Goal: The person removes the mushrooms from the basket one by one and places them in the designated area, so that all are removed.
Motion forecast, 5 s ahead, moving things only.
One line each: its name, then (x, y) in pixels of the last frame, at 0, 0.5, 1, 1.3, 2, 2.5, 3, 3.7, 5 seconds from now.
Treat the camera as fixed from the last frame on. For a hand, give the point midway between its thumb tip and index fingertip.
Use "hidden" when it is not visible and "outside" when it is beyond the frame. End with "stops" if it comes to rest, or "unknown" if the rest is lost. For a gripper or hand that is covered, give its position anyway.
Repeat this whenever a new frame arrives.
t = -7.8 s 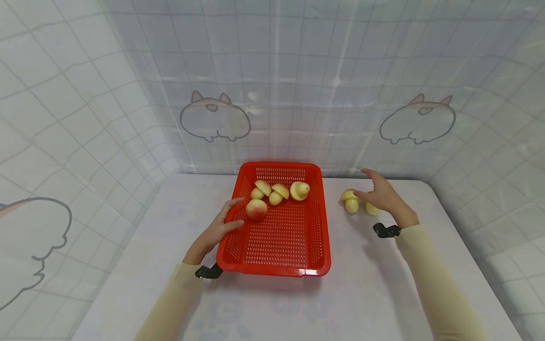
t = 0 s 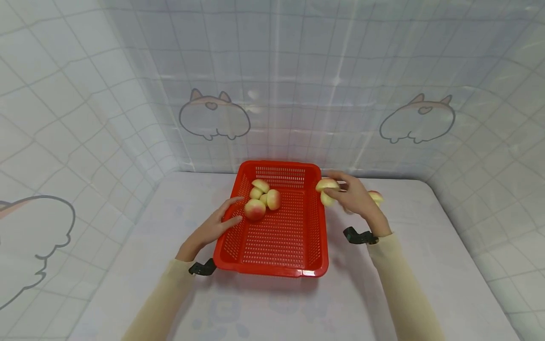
yellow toy mushroom with reddish cap: (327, 189) (338, 193) (346, 196) (351, 201) (370, 202) (386, 195) (397, 197) (396, 204) (395, 203)
right hand: (317, 183) (330, 187) (339, 193) (346, 198) (365, 198) (384, 191) (396, 193) stops

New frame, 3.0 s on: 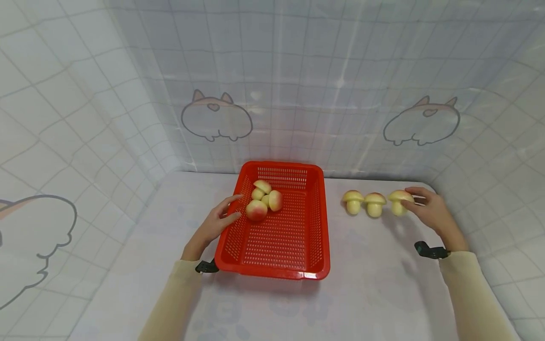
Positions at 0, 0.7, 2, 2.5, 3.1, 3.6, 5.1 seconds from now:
right hand: (398, 196) (398, 202) (398, 199) (395, 192) (367, 189) (338, 189) (272, 183)

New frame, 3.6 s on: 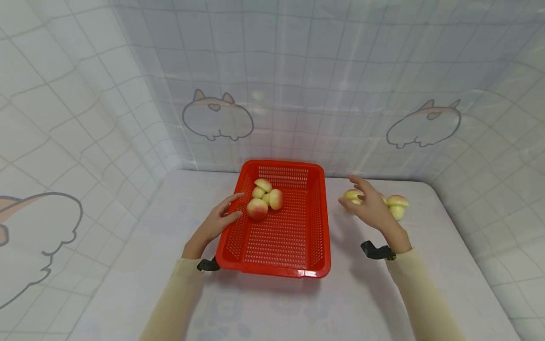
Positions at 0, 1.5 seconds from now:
right hand: (338, 188) (272, 182)

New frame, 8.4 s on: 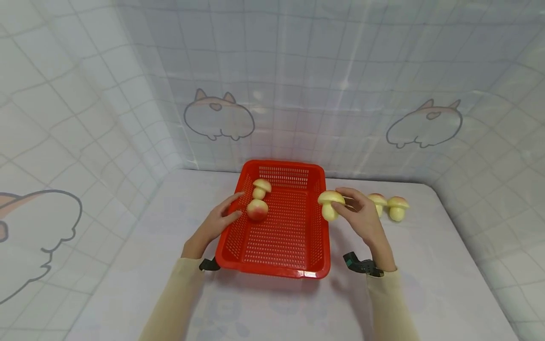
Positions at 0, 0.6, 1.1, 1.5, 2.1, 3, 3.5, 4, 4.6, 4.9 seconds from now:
yellow toy mushroom with reddish cap: (330, 204) (349, 205) (351, 211) (355, 212) (354, 217) (353, 221) stops
right hand: (328, 198) (349, 201) (352, 206) (353, 209) (353, 213) (354, 217) (355, 218) (354, 218) (357, 214) (357, 209)

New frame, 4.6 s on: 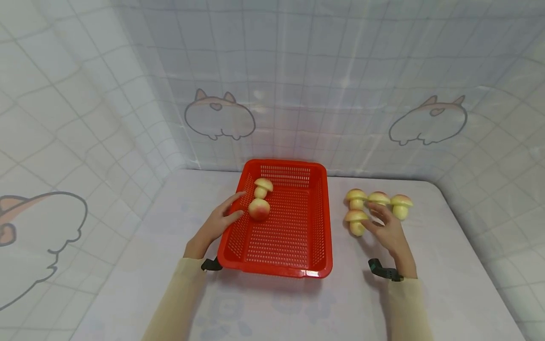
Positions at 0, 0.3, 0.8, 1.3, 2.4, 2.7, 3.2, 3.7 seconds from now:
right hand: (359, 213) (360, 209) (352, 197) (330, 188) (281, 179) (276, 178) (269, 178) (259, 176)

